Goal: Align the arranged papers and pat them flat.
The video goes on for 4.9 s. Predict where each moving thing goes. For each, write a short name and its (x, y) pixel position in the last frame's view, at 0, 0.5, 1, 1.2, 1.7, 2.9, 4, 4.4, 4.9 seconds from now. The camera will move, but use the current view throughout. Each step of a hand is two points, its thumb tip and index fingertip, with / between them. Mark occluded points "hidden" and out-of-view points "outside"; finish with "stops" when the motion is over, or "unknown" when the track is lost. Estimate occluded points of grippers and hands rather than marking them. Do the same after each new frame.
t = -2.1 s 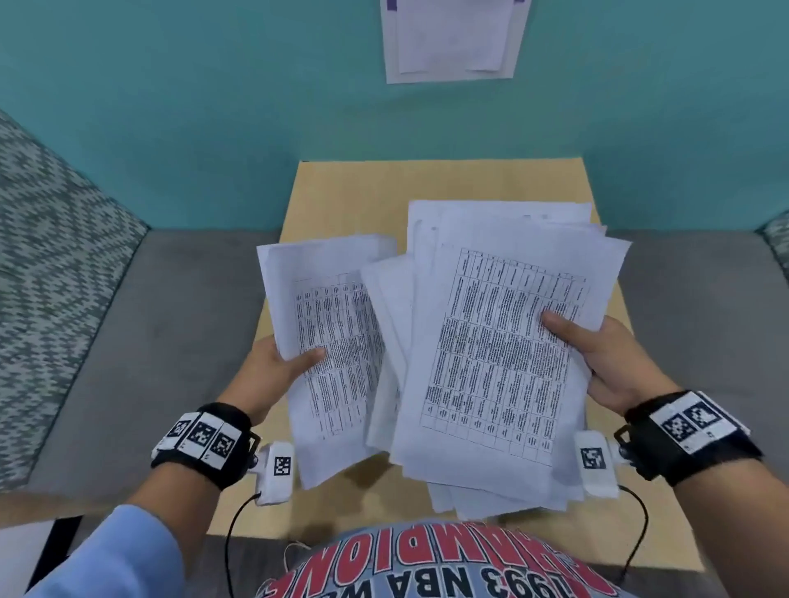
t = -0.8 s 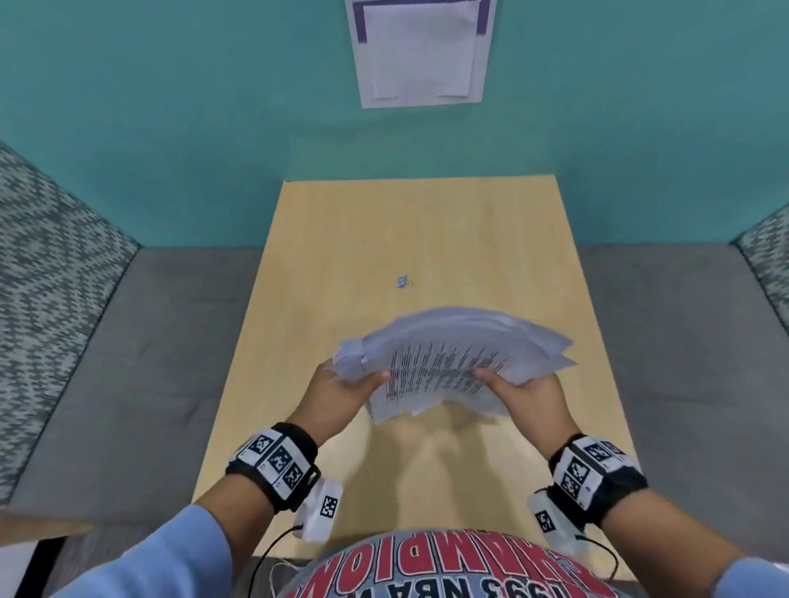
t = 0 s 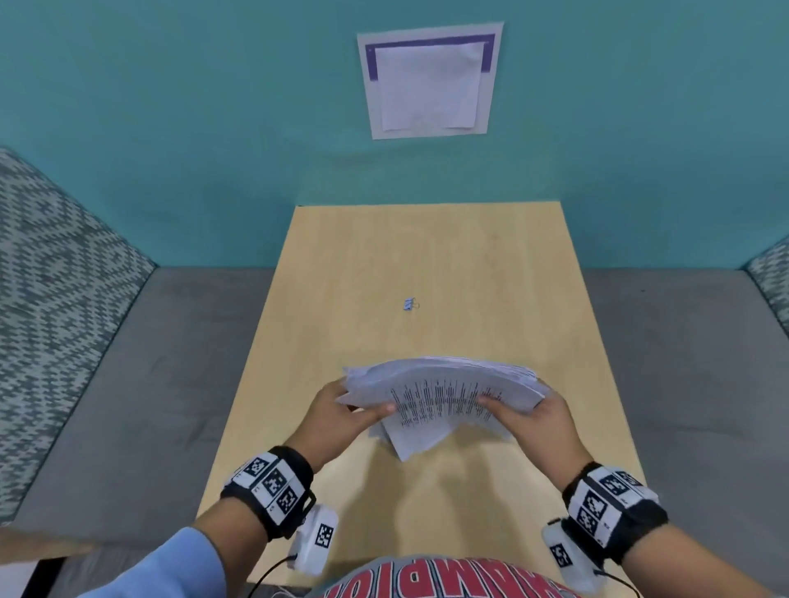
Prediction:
stack of printed papers: (440, 397) (447, 383) (449, 380) (455, 397) (445, 392) (451, 413) (446, 402) (421, 409) (466, 367)
left hand: (390, 404)/(385, 383) (385, 382)/(379, 366) (398, 366)/(394, 320) (419, 384)/(425, 372) (359, 364)/(369, 364) (369, 404)/(362, 367) (338, 400)/(337, 399) (411, 375)/(402, 379) (426, 385)/(405, 359)
right hand: (483, 399)/(489, 381) (495, 386)/(497, 374) (491, 383)/(490, 380) (477, 399)/(467, 395) (524, 404)/(513, 387) (524, 435)/(519, 408) (522, 403)/(546, 343) (437, 383)/(436, 404) (486, 367)/(485, 339)

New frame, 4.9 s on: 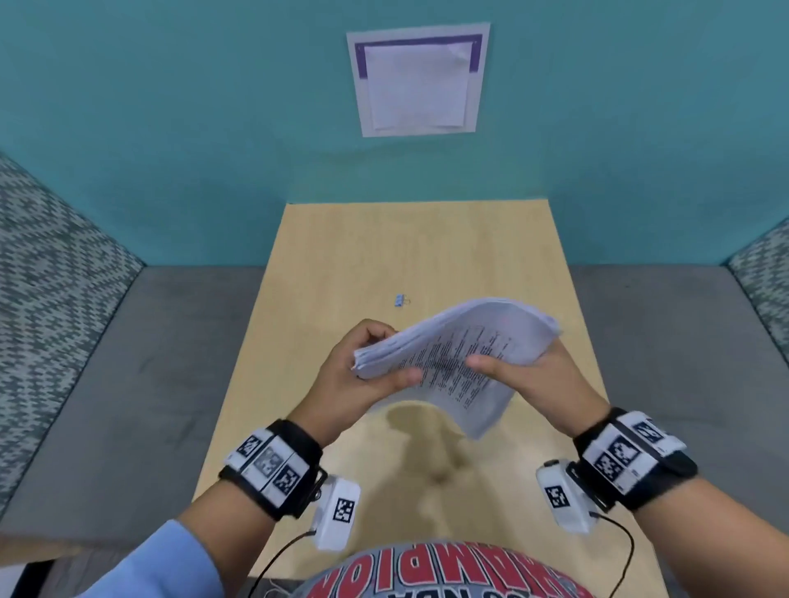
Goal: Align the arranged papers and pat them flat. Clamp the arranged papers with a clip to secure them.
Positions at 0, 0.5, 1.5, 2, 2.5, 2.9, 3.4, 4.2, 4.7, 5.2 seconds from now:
stack of printed papers: (454, 360) (436, 381) (432, 388) (430, 390) (434, 369) (430, 382) (420, 394) (413, 359) (421, 360) (313, 347)
left hand: (415, 378)/(394, 354) (412, 369)/(407, 359) (386, 350)/(390, 360) (373, 359)/(385, 357) (403, 373)/(407, 391) (408, 381)/(397, 385) (369, 348)/(376, 334) (336, 334)/(348, 326) (340, 313)/(353, 310) (253, 346)/(278, 335)
right hand: (474, 360)/(472, 333) (465, 379)/(460, 372) (472, 368)/(467, 368) (469, 369)/(472, 379) (470, 376)/(456, 369) (470, 392)/(478, 406) (450, 370)/(442, 358) (458, 321)/(448, 320) (464, 337)/(460, 346) (416, 316)/(420, 332)

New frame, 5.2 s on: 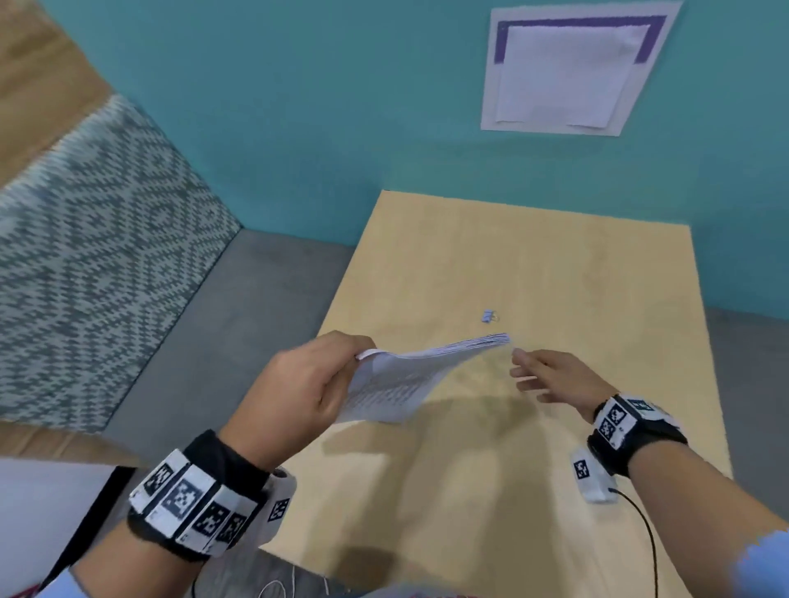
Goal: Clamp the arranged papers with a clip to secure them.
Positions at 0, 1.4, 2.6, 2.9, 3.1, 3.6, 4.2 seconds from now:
stack of printed papers: (407, 376) (471, 387) (566, 526) (566, 523) (560, 516) (566, 503) (558, 493)
small blue binder clip: (488, 316) (605, 373) (612, 428) (611, 429) (621, 429) (627, 416) (609, 419)
left hand: (346, 362)/(373, 355) (412, 350)/(428, 353) (538, 438)/(554, 423) (522, 432)/(549, 423) (526, 432)/(548, 420) (532, 417)/(553, 412) (518, 404)/(546, 403)
right hand: (514, 348)/(512, 364) (626, 391)/(612, 372) (648, 479)/(651, 451) (646, 484)/(649, 422) (652, 485)/(661, 430) (663, 470)/(673, 411) (640, 449)/(643, 432)

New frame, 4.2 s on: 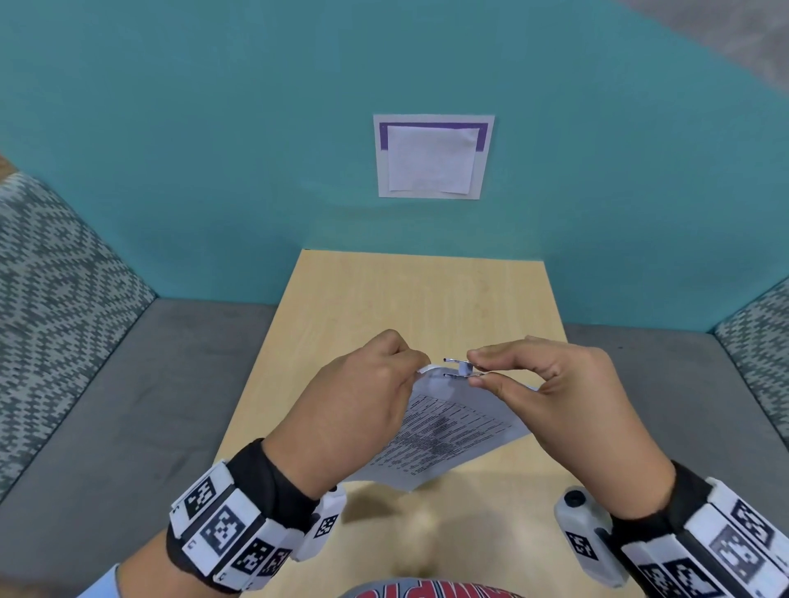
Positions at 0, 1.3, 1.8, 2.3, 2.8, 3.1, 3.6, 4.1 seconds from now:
stack of printed papers: (438, 429) (444, 445) (439, 437) (443, 447) (445, 405) (428, 402) (422, 420) (415, 390)
small blue binder clip: (461, 369) (450, 362) (456, 372) (454, 374) (417, 315) (383, 289) (395, 349) (396, 331)
left hand: (404, 370)/(425, 369) (412, 364)/(430, 362) (410, 376)/(435, 371) (416, 374)/(433, 372) (380, 314)/(396, 327) (357, 290)/(376, 301) (381, 428)/(381, 418) (374, 421)/(371, 408)
right hand: (477, 381)/(476, 368) (445, 378)/(443, 342) (453, 384)/(452, 403) (423, 404)/(444, 387) (529, 391)/(520, 357) (468, 418)/(460, 401) (457, 430)/(457, 411) (450, 425)/(450, 406)

